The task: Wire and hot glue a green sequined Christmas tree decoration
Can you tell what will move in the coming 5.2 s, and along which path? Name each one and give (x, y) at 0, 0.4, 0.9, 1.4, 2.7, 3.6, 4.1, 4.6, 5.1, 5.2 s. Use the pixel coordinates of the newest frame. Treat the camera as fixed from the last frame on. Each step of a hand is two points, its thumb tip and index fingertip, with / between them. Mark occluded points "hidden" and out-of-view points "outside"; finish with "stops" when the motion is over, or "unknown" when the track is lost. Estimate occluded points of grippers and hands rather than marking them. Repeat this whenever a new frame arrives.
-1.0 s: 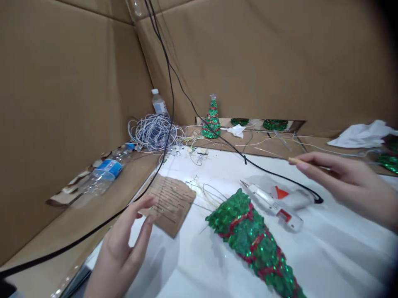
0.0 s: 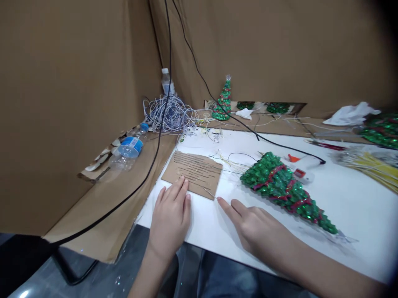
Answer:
awl with wooden handle: (216, 199) (221, 201) (228, 202) (231, 202) (232, 203) (239, 227) (249, 243) (260, 243) (366, 238) (395, 223)
left hand: (189, 196)/(189, 181) (189, 195)/(189, 181) (190, 196)/(190, 182) (190, 196)/(190, 181) (197, 189)/(196, 179) (215, 191)/(218, 196) (235, 202)/(239, 207) (226, 187)/(232, 195) (204, 149)/(198, 148) (219, 146)/(216, 153)
right hand: (244, 222)/(218, 200) (253, 225)/(223, 203) (249, 216)/(232, 209) (241, 209)/(240, 217) (240, 206)/(241, 218) (248, 225)/(240, 248) (263, 242)/(258, 271) (279, 251)/(273, 280) outside/(381, 273) outside

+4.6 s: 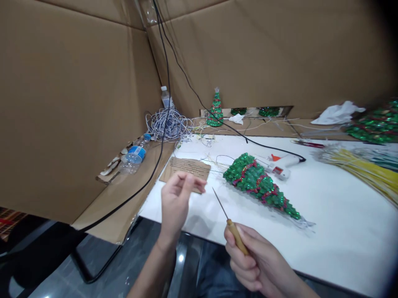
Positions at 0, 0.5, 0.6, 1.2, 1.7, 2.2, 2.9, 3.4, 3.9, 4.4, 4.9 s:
awl with wooden handle: (232, 226) (323, 221) (348, 208) (343, 156) (332, 174) (328, 175) (337, 171) (320, 175) stops
left hand: (197, 179)/(203, 185) (189, 153)/(187, 152) (201, 150)/(201, 155) (252, 155)/(243, 171) (239, 159)/(238, 167) (239, 159)/(240, 165) (239, 159)/(237, 164) (239, 158)/(236, 163) (238, 158)/(235, 162) (238, 157)/(234, 162) (243, 155)/(240, 162)
right hand: (235, 224)/(230, 245) (326, 221)/(311, 240) (354, 207)/(333, 223) (343, 161)/(341, 161) (335, 181)/(330, 174) (330, 183)/(326, 176) (337, 174)/(336, 171) (327, 184)/(316, 177) (328, 178)/(320, 177) (338, 169)/(336, 156) (339, 162)/(337, 155)

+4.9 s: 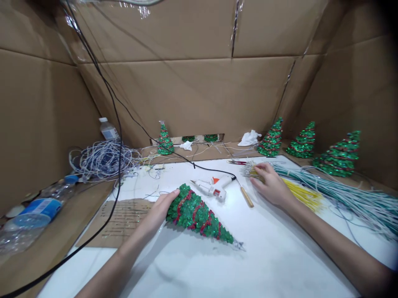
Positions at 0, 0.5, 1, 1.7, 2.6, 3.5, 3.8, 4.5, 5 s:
green sequined Christmas tree with red garland: (196, 214) (197, 215) (194, 216) (193, 219) (193, 218) (193, 220) (193, 219) (193, 219) (186, 219)
single yellow wire: hidden (283, 182) (260, 159) (209, 170) (159, 200) (180, 278) (184, 282) (178, 243) (179, 217)
left hand: (178, 188)/(181, 194) (178, 188)/(183, 196) (175, 198)/(171, 208) (179, 199)/(179, 209) (179, 199)/(174, 210) (178, 198)/(177, 203) (178, 198)/(177, 202) (177, 198)/(175, 203) (178, 195)/(176, 207)
right hand: (252, 177)/(251, 171) (245, 171)/(245, 166) (254, 138)/(255, 135) (268, 124)/(258, 117) (199, 191)/(177, 195) outside unknown

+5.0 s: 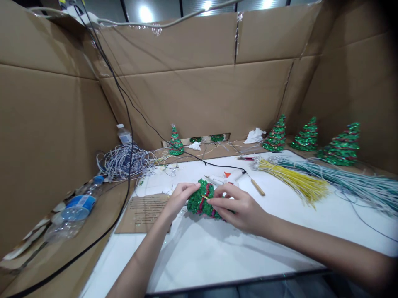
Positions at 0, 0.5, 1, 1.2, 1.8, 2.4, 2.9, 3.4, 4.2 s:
white hot glue gun: (227, 180) (227, 180) (227, 180) (227, 180) (227, 180) (227, 180) (228, 179) (227, 178) (241, 174)
left hand: (201, 184)/(198, 195) (201, 183)/(196, 198) (201, 183)/(197, 198) (199, 180)/(197, 195) (199, 181)/(204, 190) (199, 180)/(203, 189) (194, 190)/(197, 195) (198, 197)/(199, 198) (199, 201)/(199, 202)
right hand: (218, 206)/(208, 205) (214, 200)/(212, 202) (207, 197)/(203, 200) (207, 197)/(204, 199) (203, 196)/(205, 195) (226, 169)/(225, 171) (245, 177)/(231, 174) (238, 176)/(230, 175) (239, 184)/(245, 181)

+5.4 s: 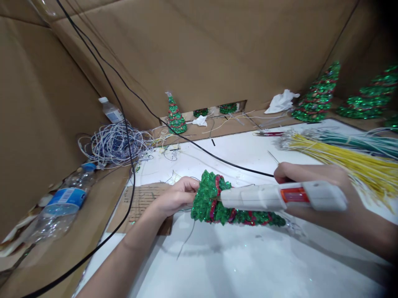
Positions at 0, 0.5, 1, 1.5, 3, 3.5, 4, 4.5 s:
right hand: (285, 186)/(288, 194) (269, 188)/(287, 193) (271, 188)/(289, 194) (281, 184)/(292, 194) (281, 187)/(290, 192) (283, 188)/(291, 192) (288, 186)/(291, 191) (288, 185)/(289, 193)

